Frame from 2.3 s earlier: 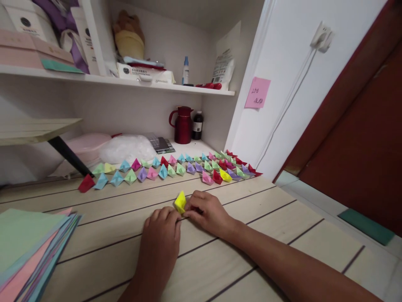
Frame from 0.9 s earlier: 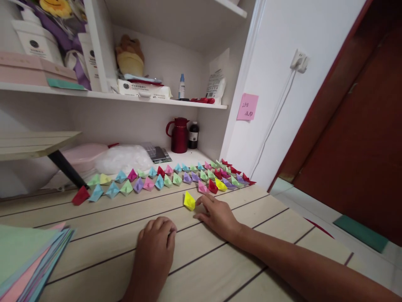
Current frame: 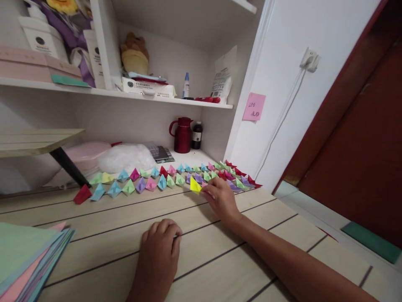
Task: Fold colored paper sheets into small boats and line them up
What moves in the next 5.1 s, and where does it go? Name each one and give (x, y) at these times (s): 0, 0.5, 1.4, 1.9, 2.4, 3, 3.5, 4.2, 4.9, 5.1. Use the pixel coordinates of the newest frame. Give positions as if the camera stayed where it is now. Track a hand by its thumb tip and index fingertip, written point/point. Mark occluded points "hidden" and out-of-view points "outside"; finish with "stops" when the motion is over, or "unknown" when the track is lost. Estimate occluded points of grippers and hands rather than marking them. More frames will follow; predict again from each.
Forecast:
left hand: (173, 238)/(182, 238) (174, 240)/(183, 238) (176, 241)/(186, 238) (177, 240)/(186, 238) (176, 240)/(184, 239) (176, 239)/(183, 237) (177, 240)/(184, 238) (187, 191)/(184, 186) (189, 190)/(191, 188) (189, 191)/(192, 190)
right hand: (203, 192)/(202, 193) (200, 193)/(201, 194) (200, 195)/(200, 196) (200, 194)/(201, 195) (217, 188)/(215, 201) (186, 228)/(193, 227) (186, 228)/(192, 227) (181, 270)/(185, 262) (180, 269)/(178, 263) (180, 269)/(181, 264)

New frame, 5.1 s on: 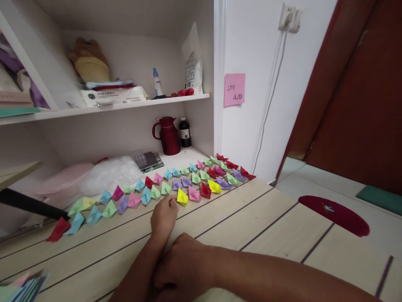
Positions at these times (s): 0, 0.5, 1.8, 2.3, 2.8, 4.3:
light green paper sheet: (8, 294) (8, 294) (8, 294) (8, 294) (8, 294) outside
left hand: (173, 203)/(179, 199) (173, 203)/(173, 194) (186, 206)/(186, 205) (188, 203)/(186, 200) (144, 212)/(154, 217) outside
right hand: outside/(162, 298) outside/(163, 300) outside/(157, 298) outside/(158, 298) (160, 301)/(169, 291) (150, 300)/(169, 295)

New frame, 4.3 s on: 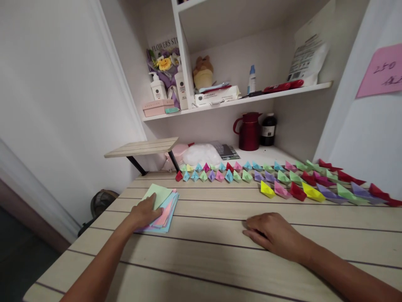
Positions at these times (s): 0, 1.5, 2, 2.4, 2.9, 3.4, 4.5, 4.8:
light green paper sheet: (157, 195) (233, 208) (247, 240) (249, 215) (252, 221) (251, 221) (248, 216) (255, 219)
left hand: (163, 210)/(156, 196) (226, 203)/(227, 202) (240, 215)/(240, 214) (225, 200)/(212, 189) (234, 214)/(238, 209) (231, 212)/(235, 208) (237, 216)/(234, 206) (227, 208)/(226, 208)
right hand: (246, 231)/(257, 239) (272, 200)/(257, 186) (263, 220)/(257, 191) (270, 204)/(271, 185) (268, 210)/(271, 207) (270, 201)/(263, 192) (261, 218)/(255, 209) (264, 213)/(263, 214)

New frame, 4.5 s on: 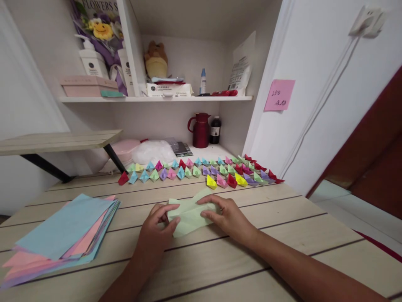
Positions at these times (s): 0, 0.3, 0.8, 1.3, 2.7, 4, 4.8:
light green paper sheet: (192, 215) (198, 217) (203, 259) (194, 213) (186, 228) (186, 217) (188, 215)
left hand: (181, 218)/(180, 207) (171, 212)/(172, 211) (172, 213)/(172, 209) (169, 207)/(156, 194) (154, 202)/(162, 196) (177, 221)/(175, 203) (171, 221)/(173, 202)
right hand: (202, 214)/(198, 206) (205, 208)/(205, 210) (204, 231)/(197, 215) (211, 196)/(217, 198) (207, 213)/(199, 204) (204, 228)/(195, 201) (216, 207)/(208, 195)

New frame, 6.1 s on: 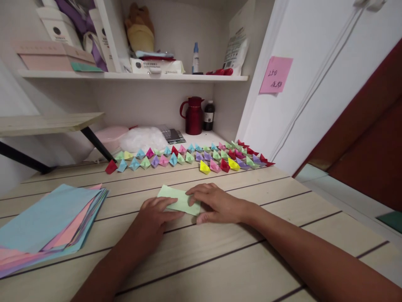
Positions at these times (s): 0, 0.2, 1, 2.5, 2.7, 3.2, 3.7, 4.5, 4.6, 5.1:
light green paper sheet: (179, 200) (177, 197) (189, 210) (192, 209) (192, 209) (191, 207) (178, 236) (202, 188) (190, 187) (188, 205)
left hand: (159, 221)/(184, 216) (167, 216)/(184, 210) (171, 225)/(192, 224) (181, 225)/(198, 223) (181, 224)/(197, 223) (177, 217)/(189, 208) (182, 213)/(181, 219) (158, 194)/(157, 191) (152, 195)/(156, 188) (171, 224)/(192, 215)
right hand: (197, 223)/(191, 208) (195, 219)/(187, 202) (202, 210)/(197, 204) (201, 208)/(206, 199) (201, 203)/(204, 195) (198, 193)/(201, 192) (194, 209)/(192, 206) (203, 186)/(206, 190) (203, 188)/(205, 195) (201, 206)/(193, 209)

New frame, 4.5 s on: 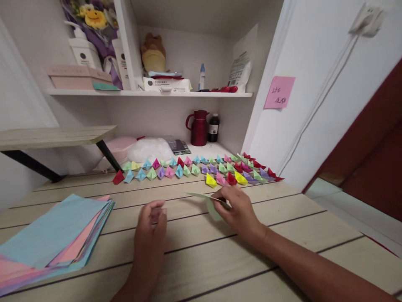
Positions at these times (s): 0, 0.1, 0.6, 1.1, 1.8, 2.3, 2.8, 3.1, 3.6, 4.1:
light green paper sheet: (211, 204) (198, 202) (196, 221) (202, 223) (201, 219) (202, 219) (202, 222) (198, 223) (198, 216) (210, 189)
left hand: (166, 208)/(165, 204) (161, 209)/(165, 202) (178, 242)/(199, 233) (179, 241)/(199, 235) (184, 239)/(201, 230) (188, 244)/(207, 235) (191, 248)/(207, 237) (195, 245)/(206, 238) (186, 233)/(198, 235) (190, 192)/(187, 193)
right hand: (212, 201)/(214, 206) (212, 204)/(213, 211) (209, 223)/(201, 226) (214, 231)/(209, 227) (204, 220)/(207, 213) (214, 204)/(213, 200) (204, 213)/(204, 201) (199, 227)/(199, 210) (201, 221)/(207, 214) (214, 190)/(220, 192)

